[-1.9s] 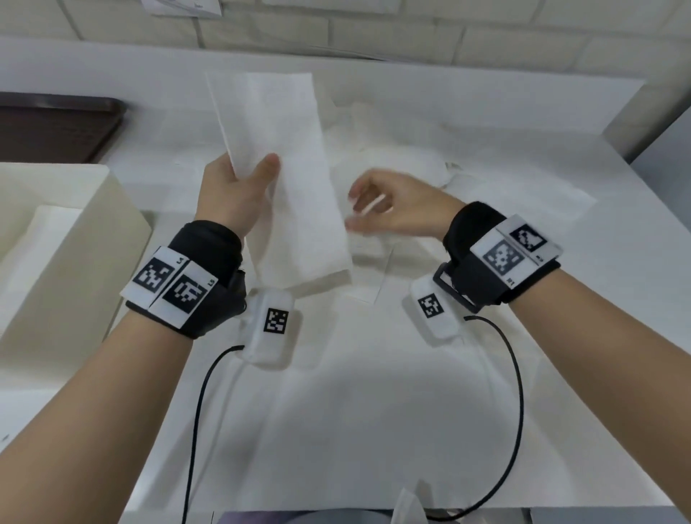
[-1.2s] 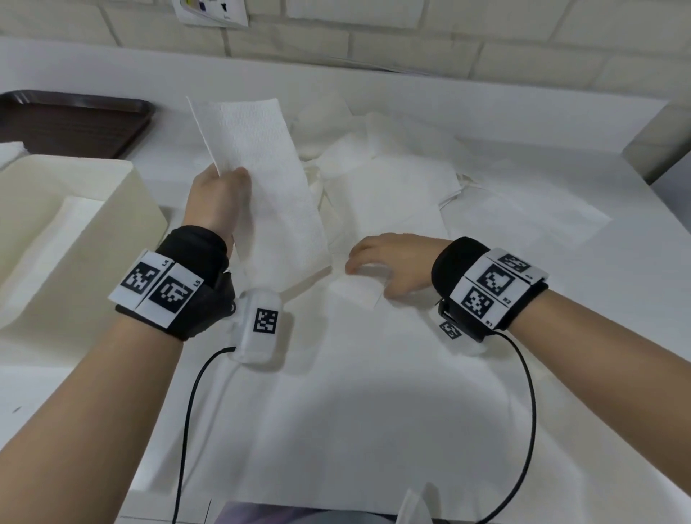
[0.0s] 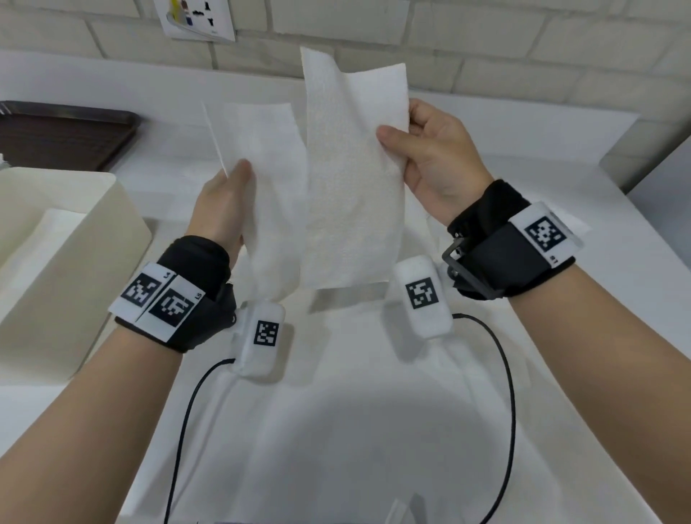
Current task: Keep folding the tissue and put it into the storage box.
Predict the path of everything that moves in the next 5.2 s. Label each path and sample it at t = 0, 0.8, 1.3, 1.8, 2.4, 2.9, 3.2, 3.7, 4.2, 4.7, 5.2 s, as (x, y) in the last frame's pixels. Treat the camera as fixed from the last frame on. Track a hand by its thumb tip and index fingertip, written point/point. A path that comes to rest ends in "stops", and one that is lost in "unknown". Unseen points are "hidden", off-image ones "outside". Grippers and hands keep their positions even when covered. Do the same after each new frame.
stack of white tissues: (270, 200) (321, 218) (303, 222) (303, 227) (285, 221) (273, 219) (298, 228) (295, 210) (270, 213) stops
white tissue sheet: hidden hidden (366, 213) (366, 221) (392, 202) (364, 149) (363, 112) hidden hidden hidden hidden
white tissue sheet: hidden hidden hidden hidden hidden hidden hidden hidden (342, 211) (341, 199) (345, 179)
left hand: (247, 165)/(267, 165) (303, 160)/(326, 177) (276, 188)/(289, 185) (272, 217)/(284, 190) (256, 201)/(222, 148) (251, 212)/(260, 173) (271, 193)/(284, 173) (244, 165)/(268, 180) (221, 175)/(245, 184) (238, 198)/(204, 150) (263, 192)/(265, 161)
right hand: (376, 132)/(374, 110) (343, 175)/(343, 166) (369, 259)/(372, 210) (397, 241)/(379, 221) (412, 166)/(392, 163) (423, 99)/(435, 126) (414, 107)/(409, 124) (340, 191)/(343, 202) (359, 247)/(356, 219) (363, 190)/(361, 199) (370, 112)/(365, 121)

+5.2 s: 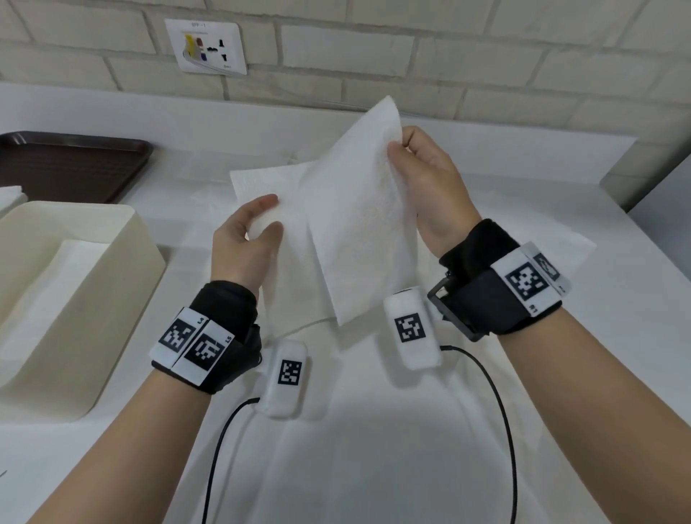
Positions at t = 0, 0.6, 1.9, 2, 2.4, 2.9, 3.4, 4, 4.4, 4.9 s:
stack of white tissues: (289, 246) (359, 229) (427, 223) (422, 220) (421, 224) (411, 229) (414, 240) (403, 265) (411, 248) (332, 227)
left hand: (280, 223)/(283, 193) (333, 208)/(309, 137) (403, 226)/(392, 179) (399, 232)/(391, 197) (397, 231)/(385, 193) (391, 233)/(386, 200) (375, 242)/(377, 207) (384, 272)/(377, 243) (380, 231)/(372, 230) (311, 247)/(302, 213)
right hand: (386, 147)/(384, 157) (380, 210)/(386, 205) (448, 233)/(455, 209) (444, 238)/(446, 215) (443, 234)/(446, 215) (440, 232)/(440, 209) (465, 214)/(440, 196) (449, 255)/(434, 236) (436, 228)/(433, 212) (357, 229)/(357, 205)

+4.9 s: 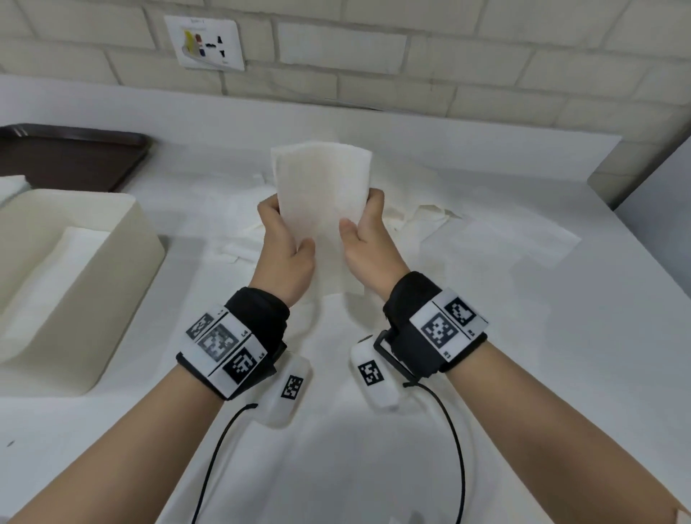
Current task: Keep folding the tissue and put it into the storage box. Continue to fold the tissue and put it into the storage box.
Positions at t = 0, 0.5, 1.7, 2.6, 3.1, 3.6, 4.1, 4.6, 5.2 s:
stack of white tissues: (323, 216) (267, 216) (34, 274) (54, 286) (70, 288) (63, 288) (54, 282) stops
stack of white tissues: hidden hidden hidden hidden hidden hidden hidden (247, 252) (320, 278)
left hand: (303, 235)/(295, 202) (245, 238)/(246, 215) outside/(16, 283) (23, 310)/(44, 302) (59, 359)/(85, 303) (53, 356)/(97, 293) (52, 336)/(74, 316) (132, 224)/(150, 217) (310, 276)/(307, 256)
right hand: (347, 218)/(347, 195) (290, 209)/(292, 191) (88, 208)/(57, 204) (86, 239)/(75, 237) (100, 274)/(62, 262) (64, 261)/(74, 245) (81, 253)/(62, 246) (270, 250)/(276, 246) (349, 270)/(337, 277)

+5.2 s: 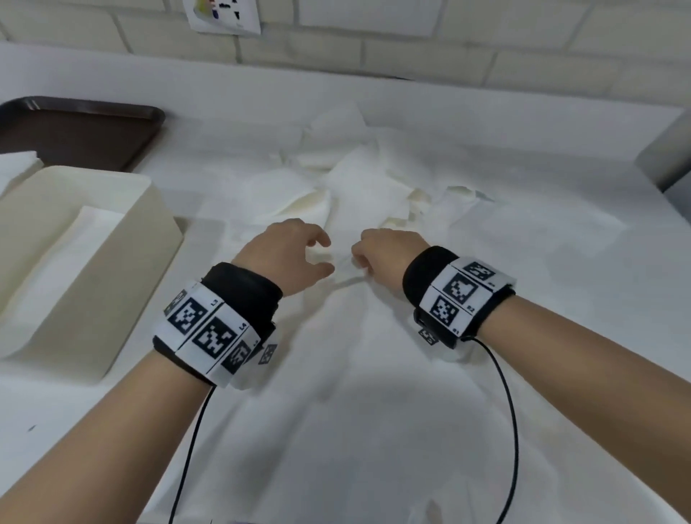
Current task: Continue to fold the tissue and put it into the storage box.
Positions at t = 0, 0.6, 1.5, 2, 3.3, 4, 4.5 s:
stack of white tissues: (343, 265) (349, 188) (309, 207) (277, 194) (331, 216) (312, 222) (289, 218)
white tissue sheet: hidden hidden (372, 230) (353, 215) hidden hidden hidden
white tissue sheet: hidden hidden hidden hidden hidden (371, 209) (357, 213)
left hand: (334, 263)/(330, 241) (341, 174)/(342, 169) (282, 199)/(295, 202) (254, 196)/(269, 191) (312, 196)/(308, 167) (284, 219)/(289, 178) (263, 218)/(264, 177)
right hand: (374, 257)/(361, 264) (364, 194)/(370, 183) (388, 290)/(346, 255) (371, 233)/(349, 233) (364, 203)/(365, 164) (385, 261)/(351, 247) (362, 224)/(357, 232)

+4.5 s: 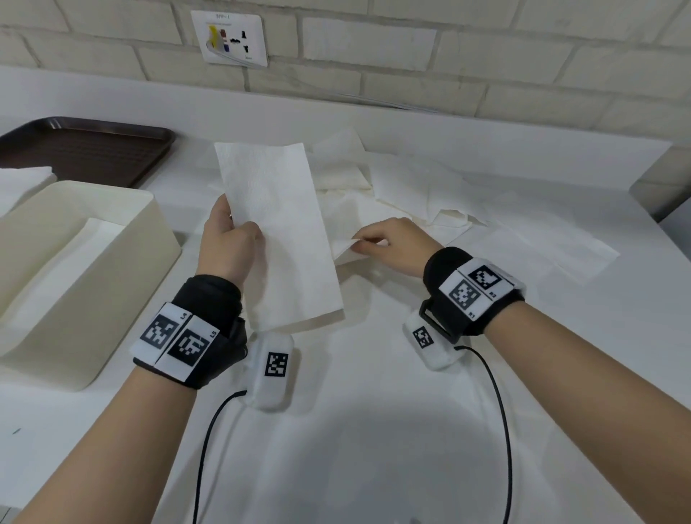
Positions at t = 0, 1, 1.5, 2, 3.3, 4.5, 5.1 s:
stack of white tissues: (281, 236) (280, 232) (284, 230) (281, 241) (296, 215) (412, 216) (437, 207)
white tissue sheet: (348, 232) (345, 203) hidden hidden hidden hidden hidden
white tissue sheet: hidden hidden (357, 246) (351, 243) (366, 209) hidden hidden
left hand: (254, 234)/(258, 196) (277, 182)/(312, 188) (246, 202)/(264, 197) (241, 216)/(231, 183) (286, 142)/(333, 167) (396, 235)/(388, 186) (409, 222)/(404, 189)
right hand: (350, 243)/(346, 250) (377, 163)/(364, 168) (380, 312)/(351, 284) (355, 270)/(346, 272) (402, 124)/(393, 128) (433, 231)/(440, 198) (455, 225)/(469, 204)

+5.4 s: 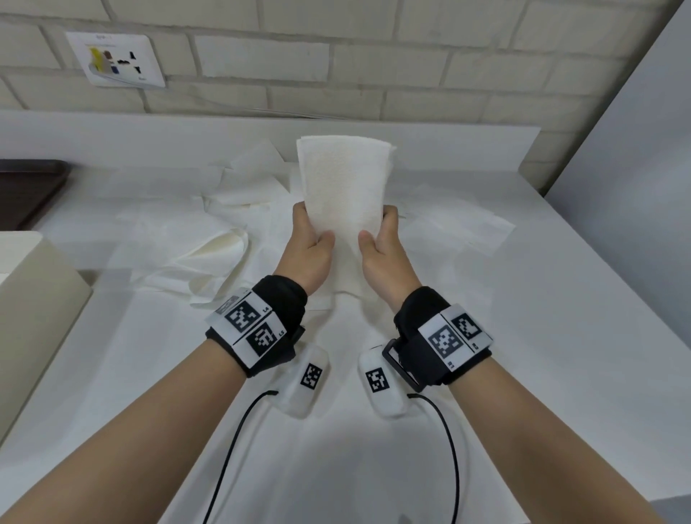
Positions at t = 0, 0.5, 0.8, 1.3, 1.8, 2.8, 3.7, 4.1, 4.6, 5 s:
stack of white tissues: (345, 214) (359, 229) (366, 251) (364, 262) (344, 236) (215, 258) outside outside outside outside
left hand: (327, 227)/(320, 201) (328, 216)/(287, 157) (353, 256)/(344, 227) (351, 265)/(334, 240) (319, 231)/(311, 221) (176, 252)/(170, 231) outside outside outside outside
right hand: (364, 229)/(364, 207) (390, 210)/(374, 195) (417, 233)/(391, 216) (402, 248)/(383, 232) (363, 221)/(365, 209) (233, 215)/(230, 188) outside (1, 266)/(4, 273) (15, 268)/(19, 273) outside

